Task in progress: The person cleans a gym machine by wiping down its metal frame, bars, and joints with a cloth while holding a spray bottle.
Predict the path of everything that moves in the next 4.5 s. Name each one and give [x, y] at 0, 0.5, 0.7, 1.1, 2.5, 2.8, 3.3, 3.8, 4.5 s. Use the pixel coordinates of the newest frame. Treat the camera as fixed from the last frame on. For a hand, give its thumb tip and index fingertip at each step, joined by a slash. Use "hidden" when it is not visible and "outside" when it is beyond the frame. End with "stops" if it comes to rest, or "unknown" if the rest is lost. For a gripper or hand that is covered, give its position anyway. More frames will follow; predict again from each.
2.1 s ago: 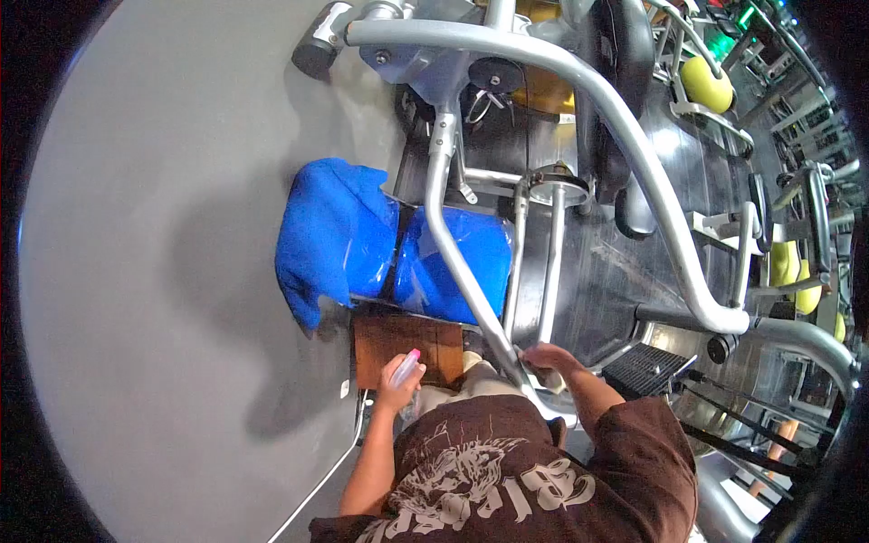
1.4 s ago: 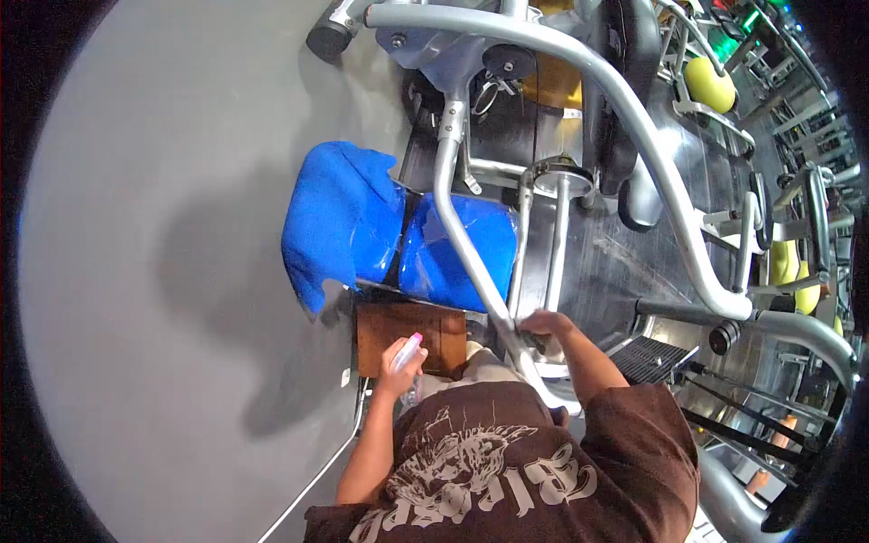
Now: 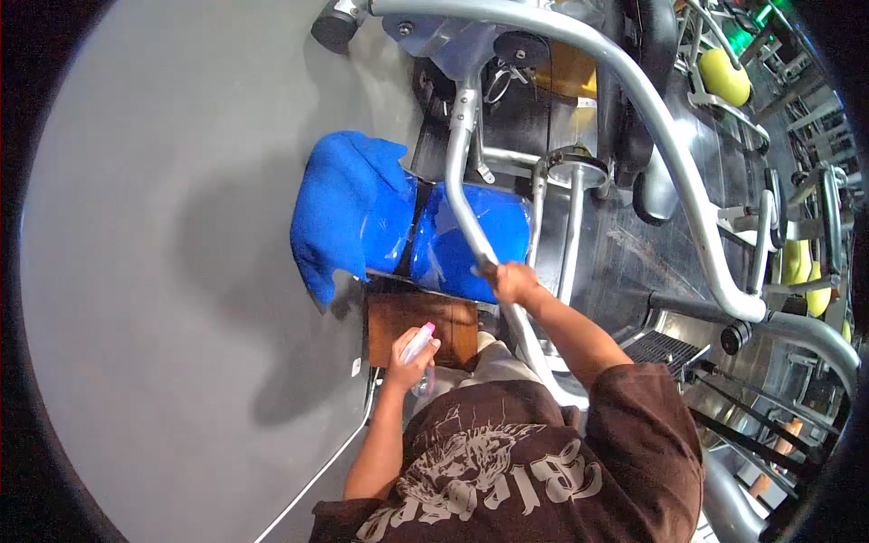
clear spray bottle with pink nozzle: [420, 352] [406, 367] [394, 378] [374, 400] [377, 402] [384, 368] [418, 313] [441, 285] [440, 287]
small gray-brown wiping cloth: [486, 271] [476, 286] [487, 273] [483, 296] [513, 325] [505, 295] [517, 301] [554, 335] [488, 256]
left hand: [438, 342]/[434, 343] [421, 356]/[418, 357] [410, 369]/[406, 367] [388, 392]/[385, 390] [393, 396]/[388, 394] [404, 360]/[400, 358] [438, 308]/[433, 308] [456, 283]/[445, 288] [456, 284]/[449, 288]
right hand: [495, 285]/[489, 284] [476, 298]/[478, 297] [482, 289]/[486, 292] [488, 314]/[492, 313] [511, 324]/[517, 312] [511, 297]/[515, 284] [514, 285]/[518, 287] [544, 321]/[550, 328] [490, 264]/[482, 259]

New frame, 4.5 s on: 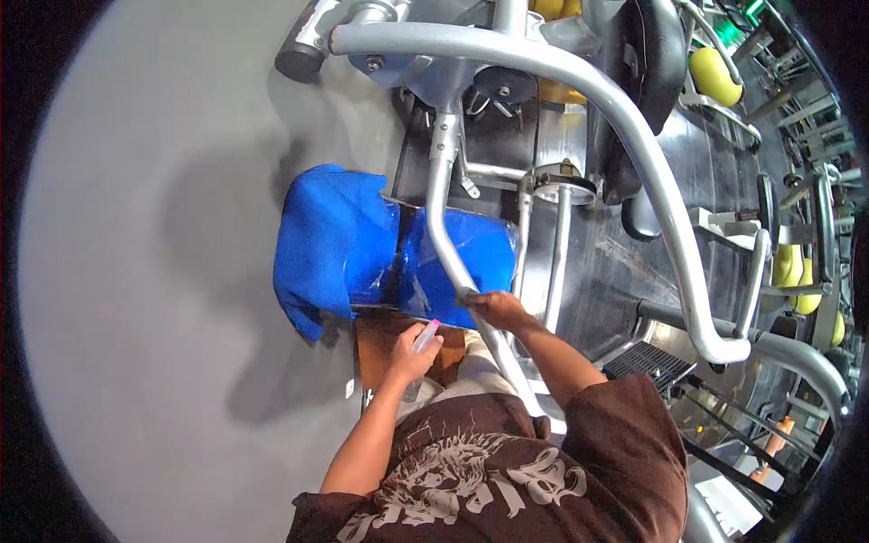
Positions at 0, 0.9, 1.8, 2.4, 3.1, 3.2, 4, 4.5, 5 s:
clear spray bottle with pink nozzle: [424, 341] [399, 345] [397, 342] [395, 344] [404, 340] [405, 342] [399, 344] [396, 349] [389, 345]
small gray-brown wiping cloth: [471, 299] [459, 280] [451, 279] [473, 304] [474, 292] [476, 298] [497, 312] [500, 317] [504, 328]
left hand: [440, 338]/[433, 339] [416, 342]/[410, 345] [412, 341]/[408, 340] [411, 342]/[408, 341] [420, 341]/[416, 336] [420, 342]/[417, 338] [415, 343]/[411, 343] [414, 345]/[410, 349] [407, 341]/[402, 344]
right hand: [474, 307]/[466, 302] [470, 288]/[462, 282] [458, 290]/[459, 290] [471, 318]/[464, 318] [470, 299]/[470, 284] [472, 308]/[476, 295] [490, 299]/[489, 288] [488, 303]/[489, 298] [495, 311]/[494, 309]

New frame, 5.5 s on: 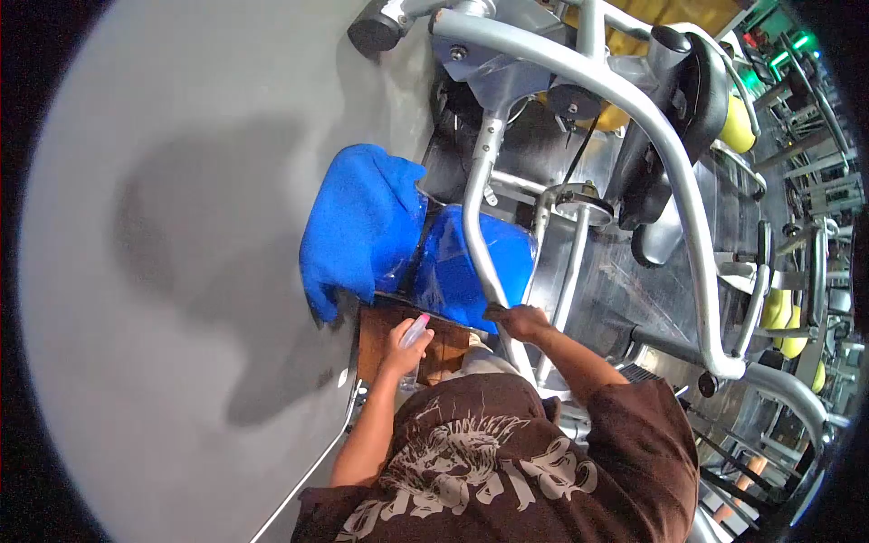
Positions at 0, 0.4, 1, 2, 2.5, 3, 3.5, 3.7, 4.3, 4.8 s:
small gray-brown wiping cloth: [494, 314] [514, 291] [522, 323] [496, 317] [494, 317] [502, 298] [498, 291] [519, 330] [516, 322] [505, 299]
right hand: [497, 314]/[491, 312] [484, 302]/[483, 297] [483, 327]/[489, 327] [496, 314]/[487, 313] [498, 315]/[493, 312] [501, 297]/[504, 289] [499, 285]/[499, 281] [508, 315]/[512, 315] [506, 311]/[510, 303] [503, 287]/[503, 290]

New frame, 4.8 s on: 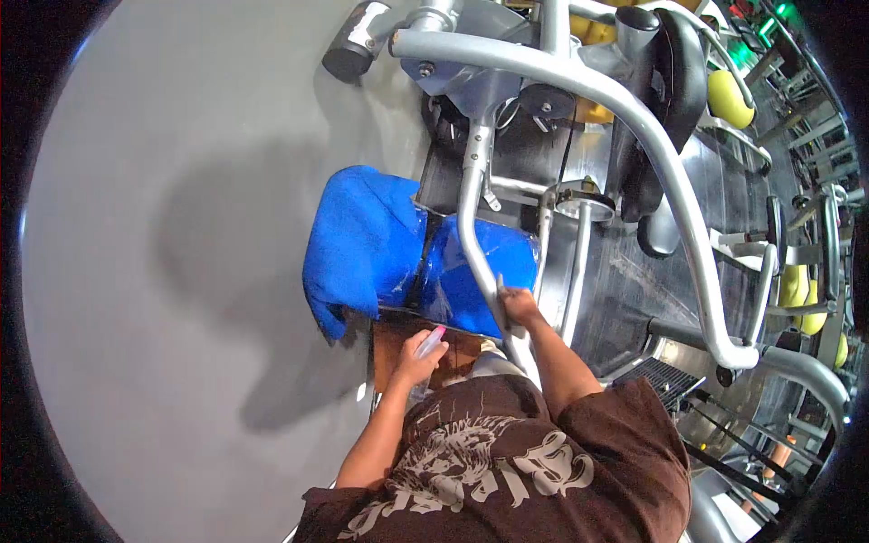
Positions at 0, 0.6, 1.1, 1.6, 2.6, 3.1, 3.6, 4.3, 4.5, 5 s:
clear spray bottle with pink nozzle: [428, 348] [422, 351] [418, 353] [410, 366] [397, 399] [386, 397] [381, 390] [389, 370] [390, 367] [402, 365]
small gray-brown wiping cloth: [506, 305] [504, 296] [516, 313] [494, 331] [502, 295] [500, 280] [493, 292] [522, 305] [492, 320] [487, 313]
left hand: [447, 343]/[441, 344] [440, 345]/[434, 348] [435, 348]/[429, 349] [427, 356]/[422, 358] [408, 387]/[407, 389] [397, 384]/[396, 387] [390, 377]/[387, 375] [400, 356]/[398, 358] [404, 353]/[402, 354] [417, 351]/[414, 352]
right hand: [502, 294]/[504, 297] [497, 277]/[500, 279] [506, 296]/[509, 299] [497, 331]/[488, 326] [474, 318]/[478, 310] [473, 303]/[476, 295] [480, 312]/[478, 304] [487, 319]/[488, 318] [501, 326]/[495, 325] [495, 311]/[483, 314]

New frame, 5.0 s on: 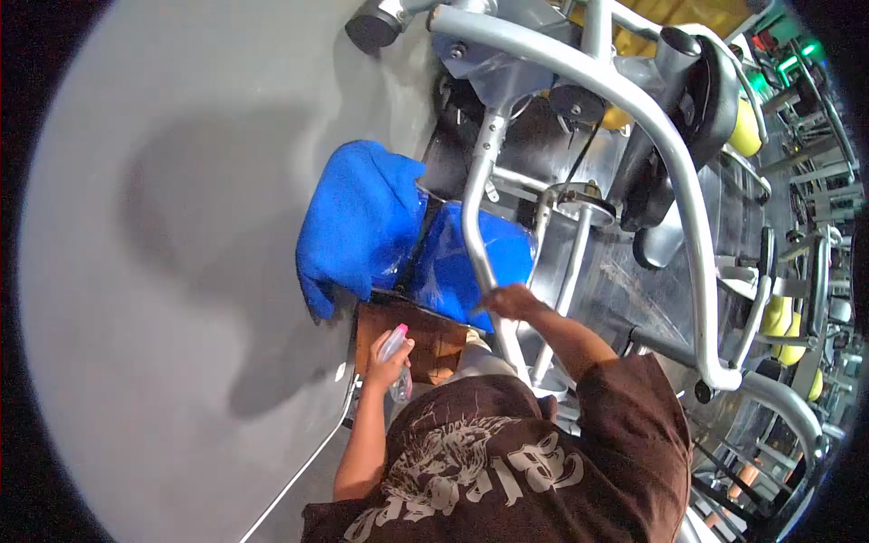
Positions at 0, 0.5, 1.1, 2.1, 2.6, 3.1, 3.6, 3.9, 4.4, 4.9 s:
clear spray bottle with pink nozzle: [395, 353] [393, 352] [405, 339] [402, 342] [409, 334] [412, 337] [434, 327] [435, 311] [429, 316] [401, 339]
small gray-brown wiping cloth: [482, 305] [486, 300] [491, 295] [517, 328] [527, 345] [501, 288] [496, 284] [514, 297] [497, 265] [475, 271]
left hand: [412, 340]/[408, 341] [412, 340]/[407, 340] [425, 330]/[420, 329] [423, 333]/[417, 334] [431, 326]/[425, 327] [433, 332]/[427, 332] [451, 324]/[442, 326] [450, 308]/[441, 311] [444, 310]/[437, 312] [415, 331]/[410, 336]
right hand: [491, 304]/[477, 306] [496, 302]/[480, 299] [496, 303]/[492, 291] [507, 309]/[512, 307] [513, 328]/[517, 328] [496, 273]/[499, 274] [494, 278]/[498, 276] [511, 284]/[511, 282] [498, 255]/[501, 251] [475, 277]/[470, 275]

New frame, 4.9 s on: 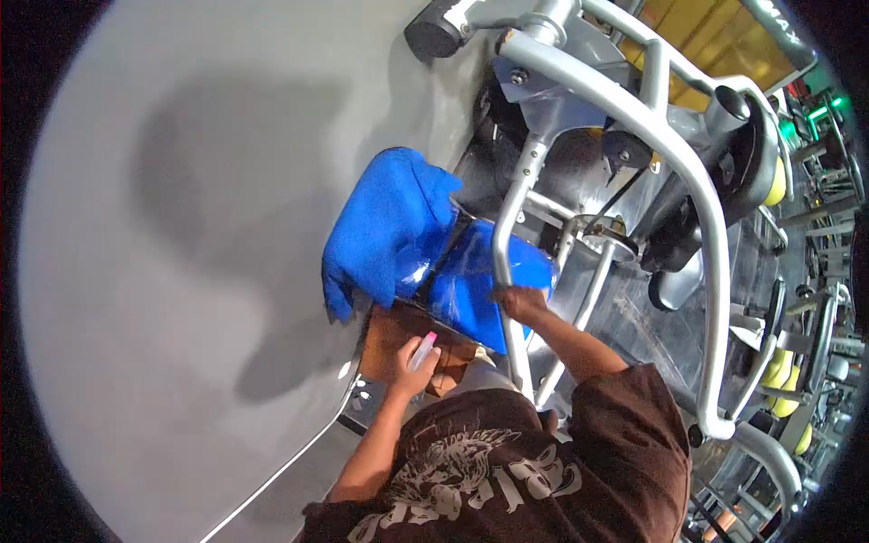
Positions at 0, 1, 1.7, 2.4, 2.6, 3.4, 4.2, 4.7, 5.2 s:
clear spray bottle with pink nozzle: [421, 354] [398, 364] [397, 359] [410, 359] [408, 362] [413, 350] [409, 349] [409, 349] [417, 346]
small gray-brown wiping cloth: [500, 295] [513, 259] [523, 250] [499, 266] [519, 317] [528, 337] [528, 337] [522, 316] [513, 280]
left hand: [436, 349]/[431, 352] [416, 359]/[409, 357] [415, 355]/[411, 354] [428, 354]/[418, 343] [426, 355]/[420, 349] [433, 343]/[426, 344] [427, 341]/[423, 341] [427, 341]/[424, 341] [435, 338]/[429, 339]
right hand: [499, 301]/[494, 298] [478, 271]/[481, 266] [490, 258]/[490, 256] [503, 272]/[502, 265] [517, 305]/[516, 298] [523, 314]/[524, 313] [524, 313]/[523, 315] [520, 294]/[519, 295] [512, 263]/[512, 264]

